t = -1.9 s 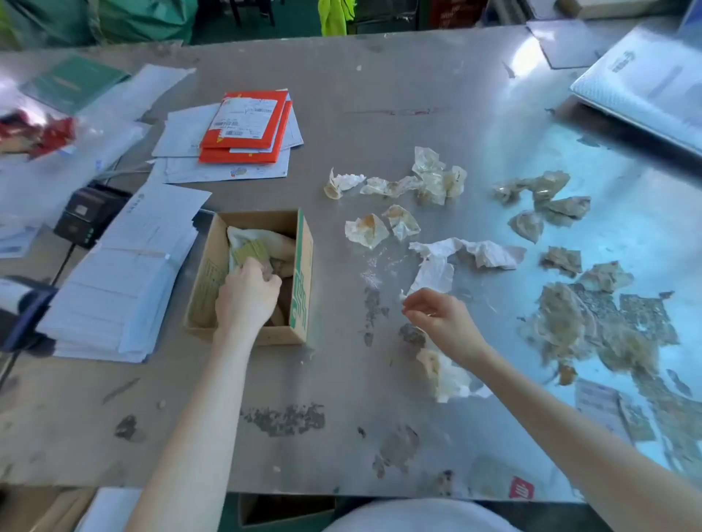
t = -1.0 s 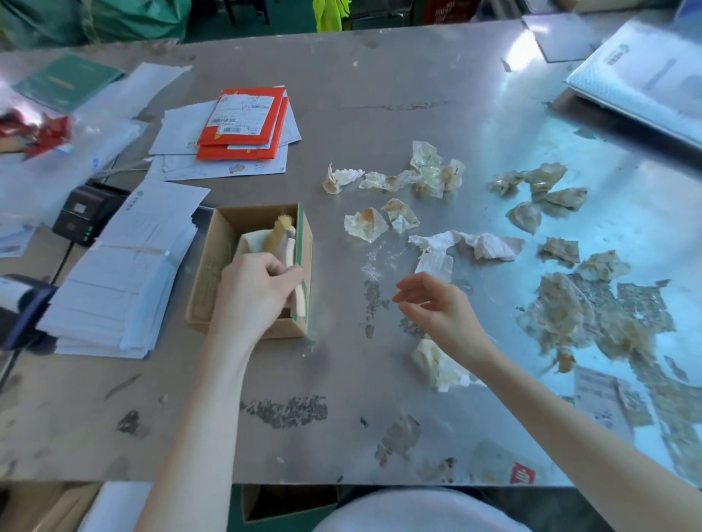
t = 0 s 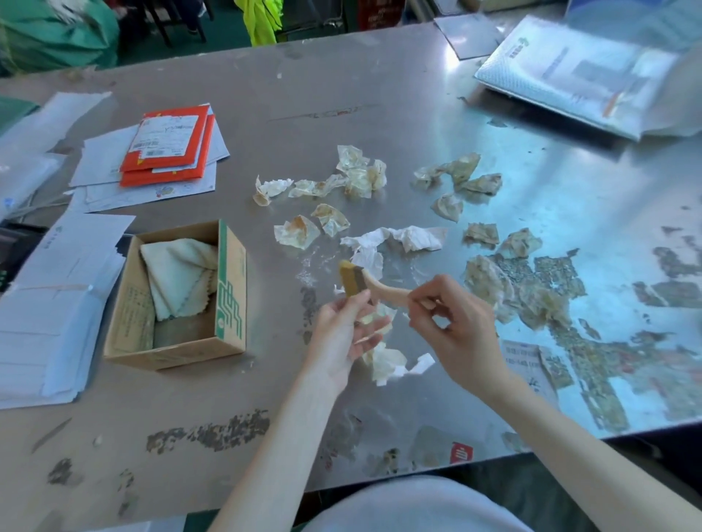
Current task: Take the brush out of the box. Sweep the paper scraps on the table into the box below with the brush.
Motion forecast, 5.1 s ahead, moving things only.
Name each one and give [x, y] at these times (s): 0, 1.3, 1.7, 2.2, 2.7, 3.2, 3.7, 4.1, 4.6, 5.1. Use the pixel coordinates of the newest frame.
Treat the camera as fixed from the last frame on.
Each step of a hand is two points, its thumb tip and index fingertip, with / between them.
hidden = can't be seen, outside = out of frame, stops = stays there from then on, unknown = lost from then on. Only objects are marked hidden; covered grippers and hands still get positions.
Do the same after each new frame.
wooden-handled brush: [378, 287] [561, 312] [466, 324] [449, 311] [416, 320] [388, 319] [261, 451] outside outside [229, 520]
cream crumpled paper wad: [389, 360] [389, 360] [380, 341] [383, 335] [370, 327] [339, 334] [260, 457] outside outside [266, 490]
large tan crumpled paper scraps: [510, 294] [489, 291] [408, 307] [399, 303] [375, 306] [340, 313] [234, 464] outside outside [227, 526]
left hand: [371, 291]/[366, 298] [403, 381]/[375, 331] [400, 367]/[369, 313] [400, 360]/[382, 297] [380, 340]/[367, 296] [351, 347]/[325, 305] [266, 487]/[208, 466] outside outside [253, 528]/[221, 524]
right hand: [418, 303]/[420, 305] [560, 311]/[551, 308] [467, 329]/[459, 322] [446, 310]/[442, 310] [418, 319]/[416, 324] [393, 316]/[388, 326] [269, 437]/[269, 451] outside outside [231, 513]/[229, 523]

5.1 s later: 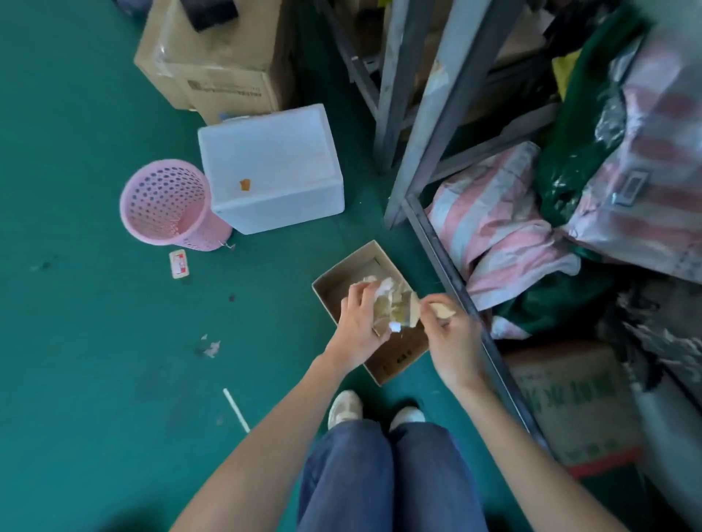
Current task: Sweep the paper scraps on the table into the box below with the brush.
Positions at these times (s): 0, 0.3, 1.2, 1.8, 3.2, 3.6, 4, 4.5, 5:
left hand: [390, 332]/[379, 284] [372, 320]/[370, 296] [388, 320]/[409, 280] unknown

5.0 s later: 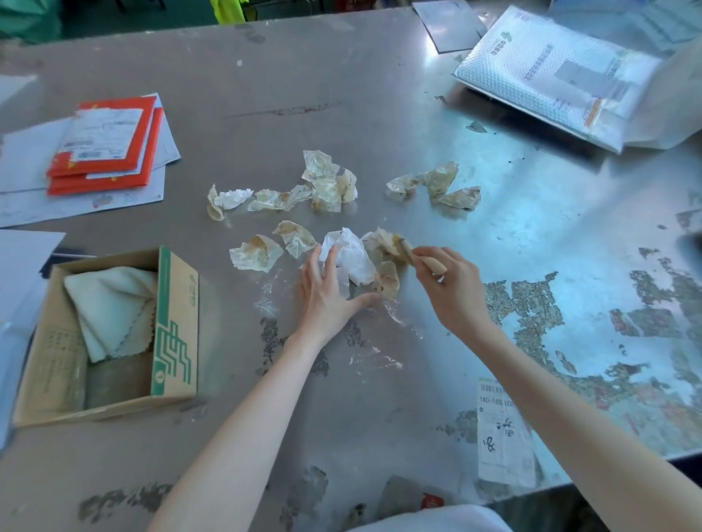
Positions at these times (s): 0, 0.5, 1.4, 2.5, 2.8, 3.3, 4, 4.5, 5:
wooden-handled brush: [419, 258] [423, 228] [378, 253] [210, 490] outside outside [228, 510] outside outside
long white tissue: [348, 258] [347, 247] [336, 253] [177, 509] outside outside [224, 528] outside outside
small tan paper scrap: [385, 281] [373, 276] hidden [375, 325] stops
tan paper scrap: [386, 252] [380, 243] [354, 257] [187, 524] outside outside hidden hidden hidden
left hand: [381, 291]/[338, 242] [374, 288]/[342, 247] [346, 276]/[334, 243] [213, 511]/[165, 492] outside outside [227, 529]/outside outside outside
right hand: [418, 260]/[413, 254] [428, 230]/[418, 229] [383, 251]/[373, 255] [216, 478]/[216, 502] outside outside [225, 508]/[224, 515] outside outside

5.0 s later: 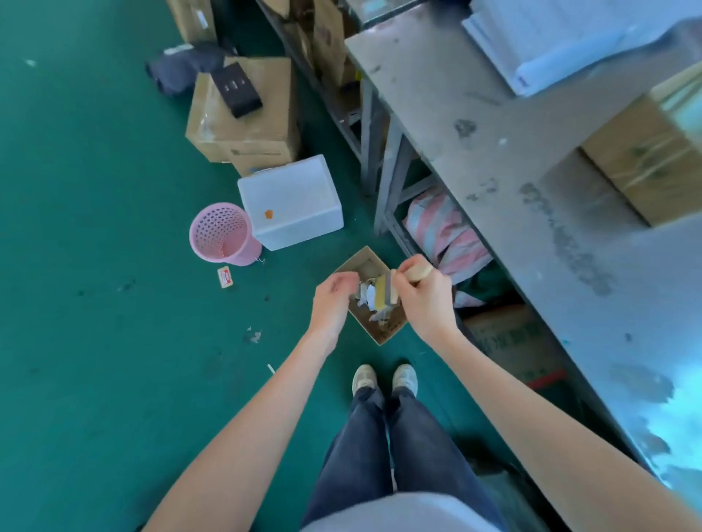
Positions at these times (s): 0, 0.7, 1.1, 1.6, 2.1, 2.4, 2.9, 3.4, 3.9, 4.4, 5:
wooden-handled brush: [397, 283] outside outside outside outside outside outside outside outside outside outside
left hand: [352, 282]/[362, 277] [623, 263]/[641, 263] outside outside outside outside outside outside outside outside outside
right hand: [400, 274]/[400, 281] outside outside outside outside outside outside outside outside outside outside

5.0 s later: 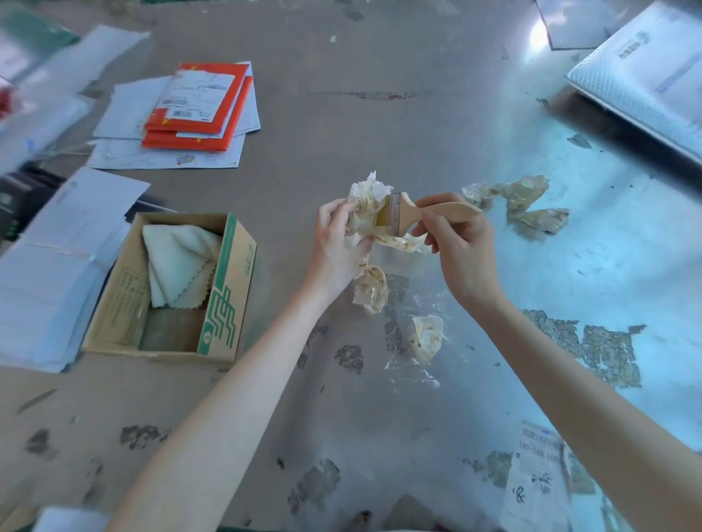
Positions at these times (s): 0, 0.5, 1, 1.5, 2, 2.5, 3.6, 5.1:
wooden-handled brush: [419, 214] [372, 291] [164, 503] outside outside [233, 477] outside [407, 343]
small tan paper scrap: [426, 338] [426, 338] [426, 338] [426, 338] [426, 338] [426, 338] [426, 338] [373, 387]
white and tan paper scrap: [369, 194] [315, 241] [184, 369] [118, 486] [227, 468] [267, 447] [267, 447] hidden
narrow cream paper scrap: [364, 219] [311, 292] [143, 484] outside outside hidden hidden hidden
large cream paper scrap: [395, 233] [361, 286] [239, 396] [164, 510] [250, 480] [277, 448] [277, 448] hidden
left hand: [369, 237]/[355, 203] [325, 315]/[298, 280] [168, 507]/[125, 478] outside outside [223, 510]/[225, 500] outside [371, 407]/[344, 360]
right hand: [429, 218]/[413, 230] [383, 296]/[369, 321] [173, 498]/[174, 525] outside outside [236, 474]/[231, 478] outside [416, 350]/[404, 353]

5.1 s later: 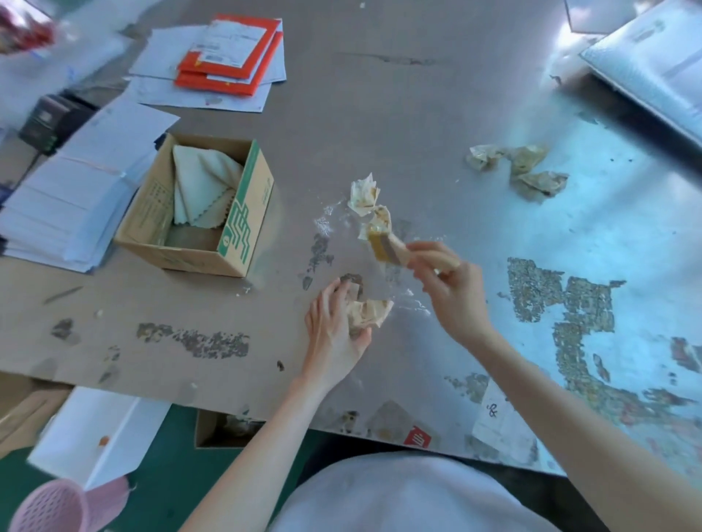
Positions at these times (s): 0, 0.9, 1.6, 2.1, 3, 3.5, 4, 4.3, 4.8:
wooden-handled brush: [406, 252] [441, 230] [415, 267] [410, 258] [407, 275] [372, 272] [350, 268] [379, 282] [412, 292]
small tan paper scrap: [370, 314] [374, 289] [375, 282] [368, 273] [350, 305] [348, 307] [346, 326] [346, 320] [361, 307]
stained cream paper scrap: [375, 223] [396, 267] hidden hidden [355, 287] [336, 294] [314, 296] [329, 301] [362, 289]
left hand: [366, 326]/[346, 282] [384, 300]/[350, 249] [377, 295]/[368, 256] [363, 289]/[368, 248] [338, 324]/[330, 280] [340, 312]/[341, 293] [315, 308]/[317, 294] [337, 330]/[328, 308] [369, 329]/[347, 281]
right hand: [413, 258]/[402, 262] [444, 237]/[437, 236] [421, 267]/[410, 273] [423, 258]/[408, 265] [420, 269]/[413, 279] [383, 269]/[376, 277] [363, 259]/[353, 269] [389, 272]/[382, 284] [427, 285]/[417, 294]

